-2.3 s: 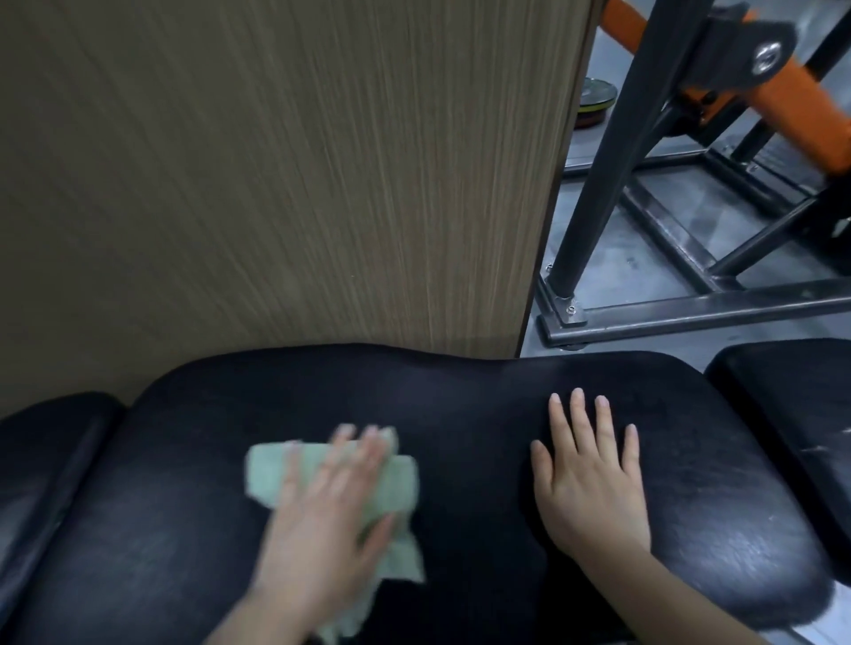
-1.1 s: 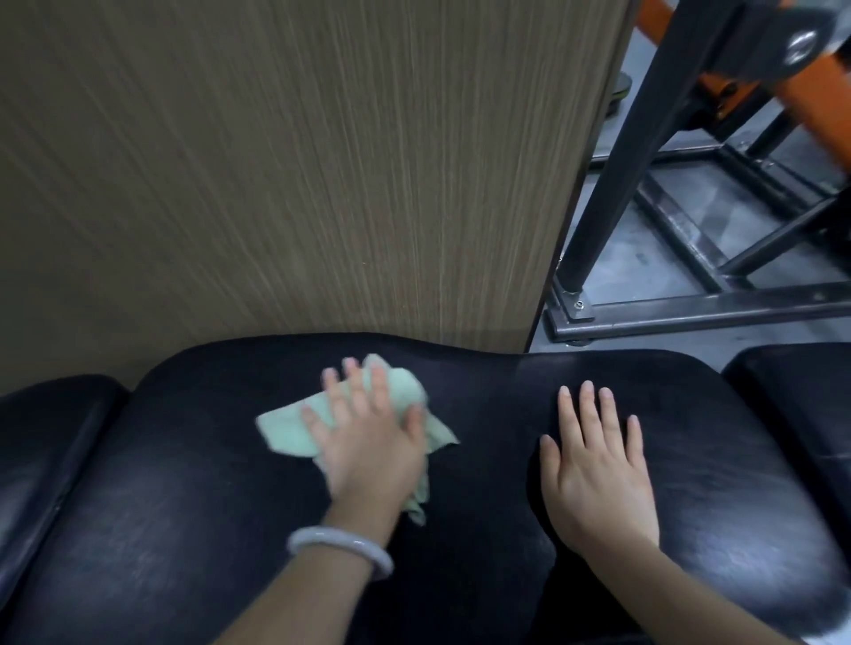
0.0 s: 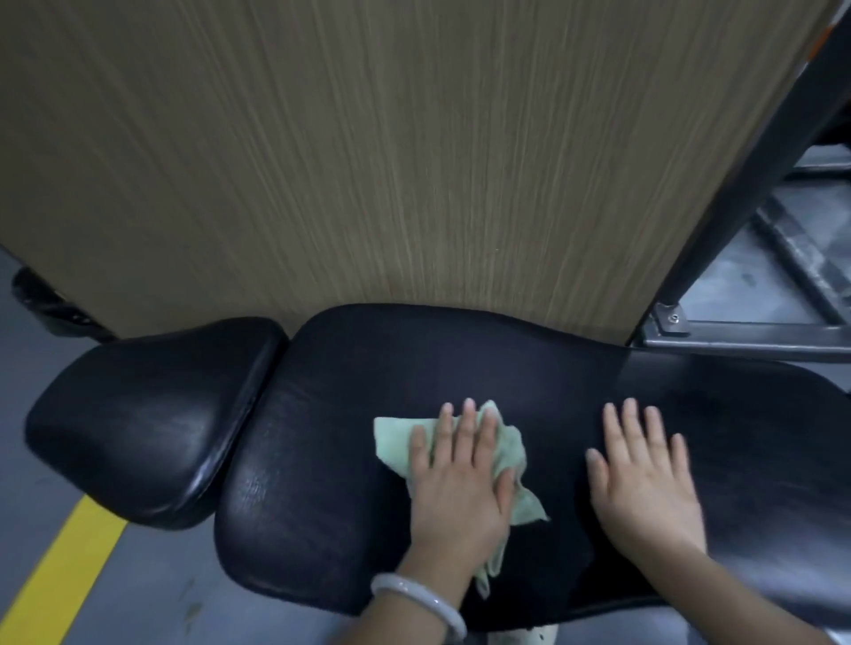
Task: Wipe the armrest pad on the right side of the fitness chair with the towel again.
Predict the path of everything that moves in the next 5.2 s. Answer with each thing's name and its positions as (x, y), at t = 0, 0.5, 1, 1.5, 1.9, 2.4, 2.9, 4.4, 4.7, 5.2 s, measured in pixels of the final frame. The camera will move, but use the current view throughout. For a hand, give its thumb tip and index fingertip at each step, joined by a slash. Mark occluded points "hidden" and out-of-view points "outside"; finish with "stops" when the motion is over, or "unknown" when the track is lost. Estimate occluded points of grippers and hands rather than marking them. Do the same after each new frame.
light green towel: (463, 472) (325, 473) (484, 504) (516, 507) (606, 457) (735, 464) (643, 496) (706, 457) (561, 478) (712, 495)
left hand: (505, 477)/(484, 429) (370, 458)/(350, 415) (454, 437)/(440, 390) (443, 460)/(438, 399) (440, 459)/(423, 426) (439, 459)/(424, 424) (438, 460)/(424, 422) (440, 460)/(425, 425) (445, 464)/(425, 421) (687, 464)/(611, 395)
right hand: (596, 447)/(614, 420) (539, 475)/(570, 460) (512, 440)/(525, 397) (471, 483)/(456, 440) (566, 428)/(577, 370) (678, 417)/(698, 388) (583, 476)/(584, 432) (646, 412)/(680, 382) (512, 455)/(513, 428) (690, 459)/(647, 405)

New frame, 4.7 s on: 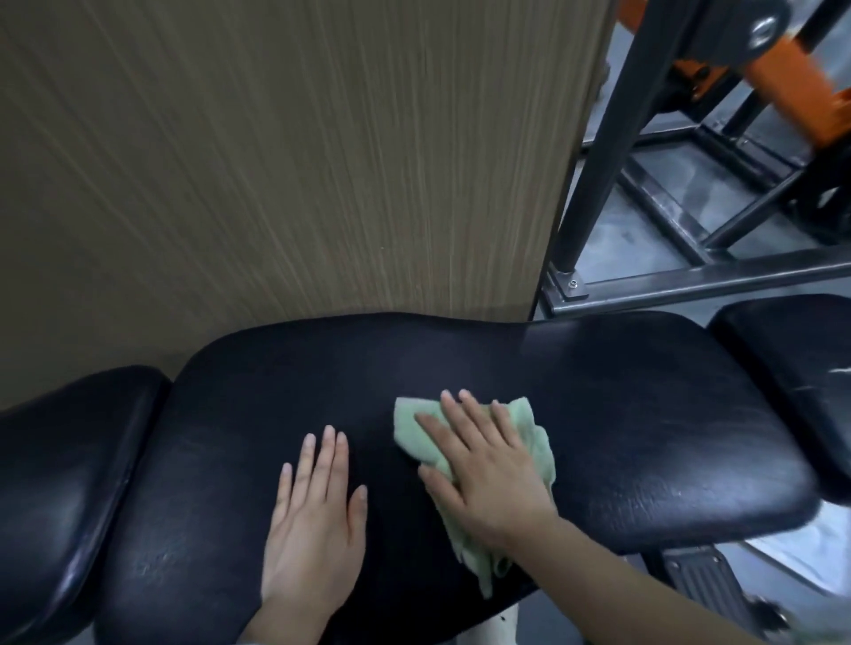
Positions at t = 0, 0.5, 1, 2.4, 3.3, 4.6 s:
light green towel: (479, 468) (610, 451) (623, 456) outside hidden outside
left hand: (359, 485)/(336, 443) (575, 431)/(512, 375) (606, 424)/(572, 369) outside unknown
right hand: (426, 459)/(428, 428) (583, 423)/(544, 377) (636, 437)/(647, 380) outside unknown

